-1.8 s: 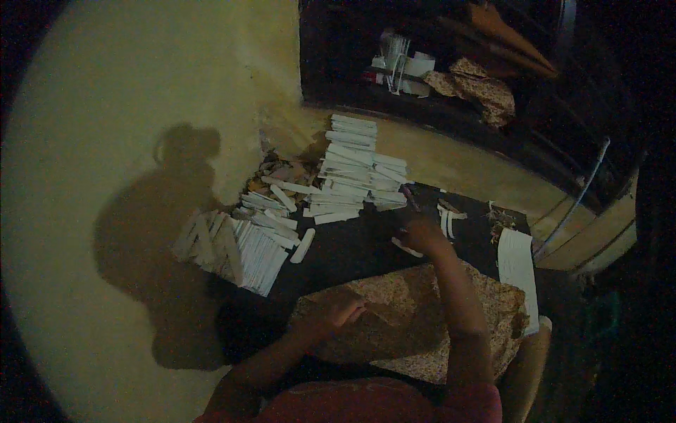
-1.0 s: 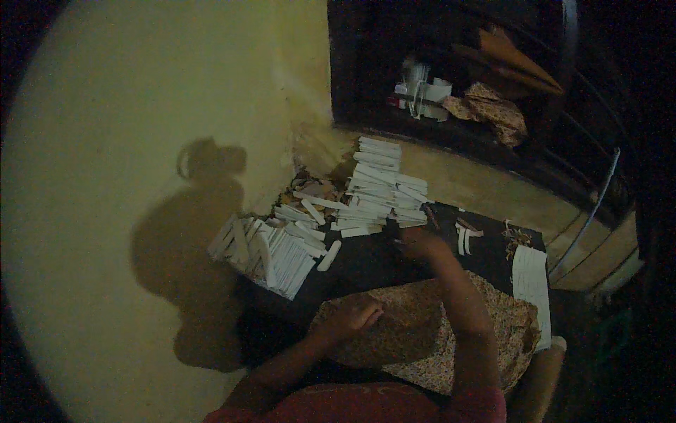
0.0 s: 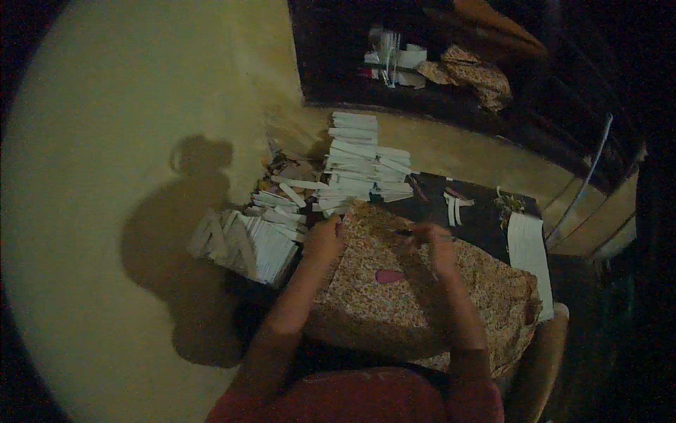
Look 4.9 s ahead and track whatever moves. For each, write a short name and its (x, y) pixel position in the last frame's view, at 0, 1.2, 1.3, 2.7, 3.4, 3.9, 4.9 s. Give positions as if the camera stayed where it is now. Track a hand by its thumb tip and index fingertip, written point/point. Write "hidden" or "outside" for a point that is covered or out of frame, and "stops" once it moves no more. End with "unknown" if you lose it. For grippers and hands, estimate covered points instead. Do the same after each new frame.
floral patterned fabric: (420, 294) (408, 290) stops
pink teardrop-shaped template: (389, 276) (379, 257) (378, 257) (373, 255) stops
pen with black cap: (425, 235) (393, 245) (391, 245) (385, 248) (385, 250) stops
left hand: (340, 228)/(337, 223) (359, 244)/(357, 223) (358, 243)/(355, 223) (350, 243)/(341, 239) (345, 238)/(336, 239) stops
right hand: (427, 228)/(415, 234) (382, 265)/(381, 249) (383, 265)/(381, 250) (375, 263)/(374, 248) (378, 265)/(375, 251) stops

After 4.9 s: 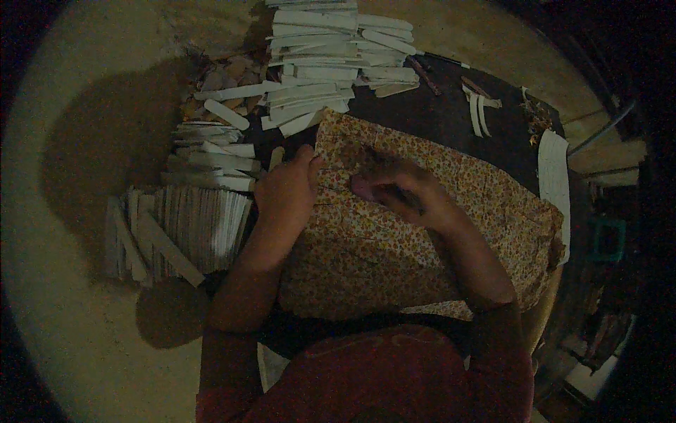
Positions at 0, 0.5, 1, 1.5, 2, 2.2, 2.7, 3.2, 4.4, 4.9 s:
pen with black cap: (393, 181) (392, 180) (392, 179) (389, 177) (381, 177) (379, 174) (379, 174) (398, 176) (428, 148) (350, 167)
left hand: (318, 161)/(305, 161) (318, 162)/(305, 160) (316, 162)/(304, 160) (317, 162)/(304, 160) (312, 162)/(301, 160) (328, 169)/(324, 152) (356, 222)/(360, 190) (358, 222)/(360, 191) (381, 228)/(366, 196) (378, 224)/(370, 196)
right hand: (381, 197)/(376, 182) (382, 202)/(374, 184) (386, 200)/(374, 181) (380, 195)/(371, 184) (371, 198)/(368, 182) (370, 192)/(369, 182) (378, 188)/(370, 176) (389, 196)/(385, 181) (407, 158)/(404, 146) (350, 181)/(349, 166)

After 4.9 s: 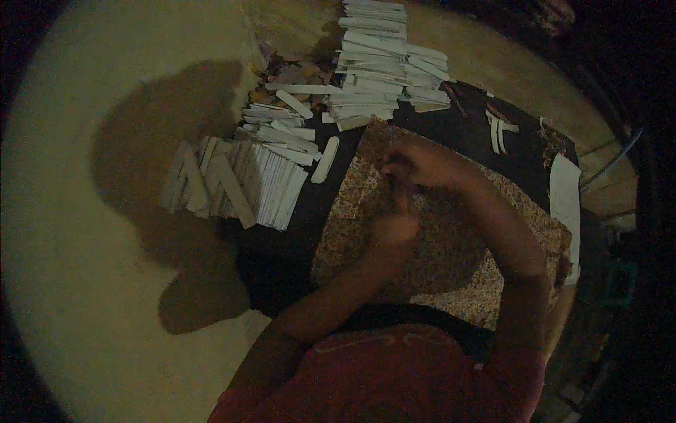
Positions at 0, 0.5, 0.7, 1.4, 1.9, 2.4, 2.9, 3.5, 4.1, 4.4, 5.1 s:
pen with black cap: (389, 161) (384, 155) (385, 156) (389, 157) (395, 152) (403, 148) (405, 149) (409, 145) (414, 144) (419, 147) (422, 160)
right hand: (388, 172)/(388, 161) (385, 175)/(386, 165) (385, 176)/(388, 165) (388, 178)/(388, 166) (393, 172)/(393, 165) (395, 170)/(395, 161) (395, 167)/(396, 160) (396, 161)/(401, 155) (399, 161)/(401, 157) (403, 162)/(403, 157) (410, 166)/(411, 161)

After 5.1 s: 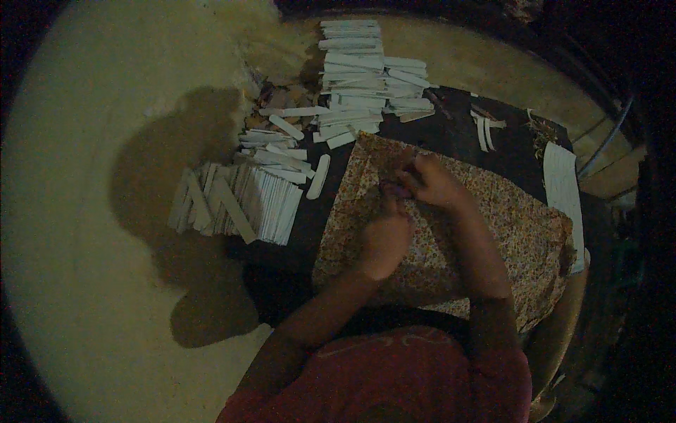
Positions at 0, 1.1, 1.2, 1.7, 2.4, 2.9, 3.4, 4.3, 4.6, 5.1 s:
pen with black cap: (410, 167) (420, 175) (422, 176) (427, 182) (431, 190) (429, 193) (427, 194) (426, 205) (427, 207) (418, 212)
left hand: (407, 224)/(393, 198) (401, 201)/(389, 194) (401, 201)/(390, 195) (401, 203)/(389, 193) (401, 204)/(389, 195) (397, 203)/(388, 195) (388, 198)/(384, 190) (374, 192)/(382, 184) stops
right hand: (398, 174)/(400, 169) (410, 188)/(409, 177) (412, 189)/(408, 174) (418, 192)/(415, 179) (420, 196)/(418, 189) (416, 201)/(418, 196) (411, 203)/(412, 197) (409, 209)/(407, 203) (410, 211)/(404, 202) (407, 214)/(401, 206)

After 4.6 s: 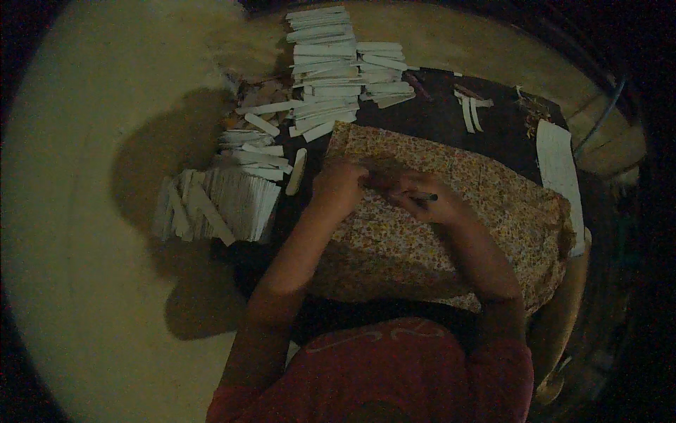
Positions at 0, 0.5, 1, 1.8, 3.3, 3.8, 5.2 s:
pink teardrop-shaped template: (377, 182) (375, 182) (376, 182) (373, 183) (391, 153) (387, 164) (384, 168)
pen with black cap: (415, 196) (406, 201) (405, 203) (394, 206) (428, 175) (417, 170) (407, 178)
left hand: (359, 183)/(366, 173) (357, 182)/(367, 172) (353, 181)/(366, 173) (354, 180)/(365, 171) (392, 164)/(389, 143) (360, 153)/(362, 134) (344, 137)/(339, 129)
right hand: (397, 200)/(390, 192) (395, 203)/(387, 196) (393, 203)/(386, 194) (389, 203)/(381, 195) (408, 160)/(402, 148) (405, 169)/(396, 161) (400, 178)/(379, 166)

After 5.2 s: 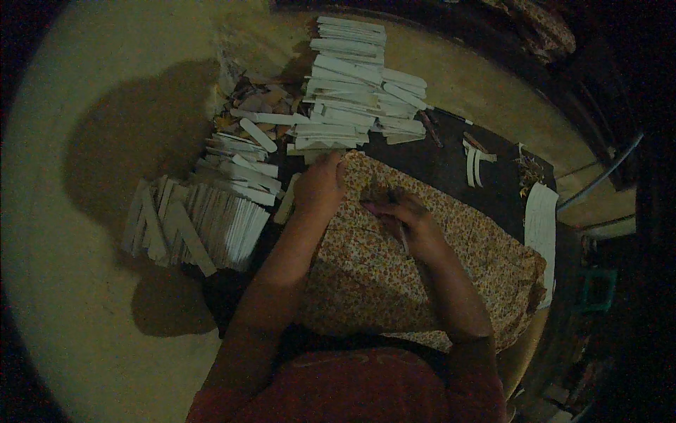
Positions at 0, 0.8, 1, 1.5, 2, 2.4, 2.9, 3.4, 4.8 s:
pen with black cap: (400, 222) (399, 222) (400, 223) (404, 222) (410, 221) (414, 212) (404, 185) (383, 188) (380, 187)
left hand: (340, 165)/(336, 155) (369, 229)/(370, 217) (366, 243)/(366, 225) (368, 240)/(369, 224) (367, 229)/(376, 212) (366, 251)/(371, 224) (380, 252)/(380, 226) (382, 248)/(382, 226) (391, 238)/(382, 215)
right hand: (392, 220)/(374, 206) (388, 221)/(381, 205) (389, 219)/(379, 205) (391, 225)/(382, 208) (398, 218)/(392, 205) (403, 211)/(395, 199) (386, 200)/(383, 190) (372, 205)/(374, 197) (366, 204)/(367, 196)

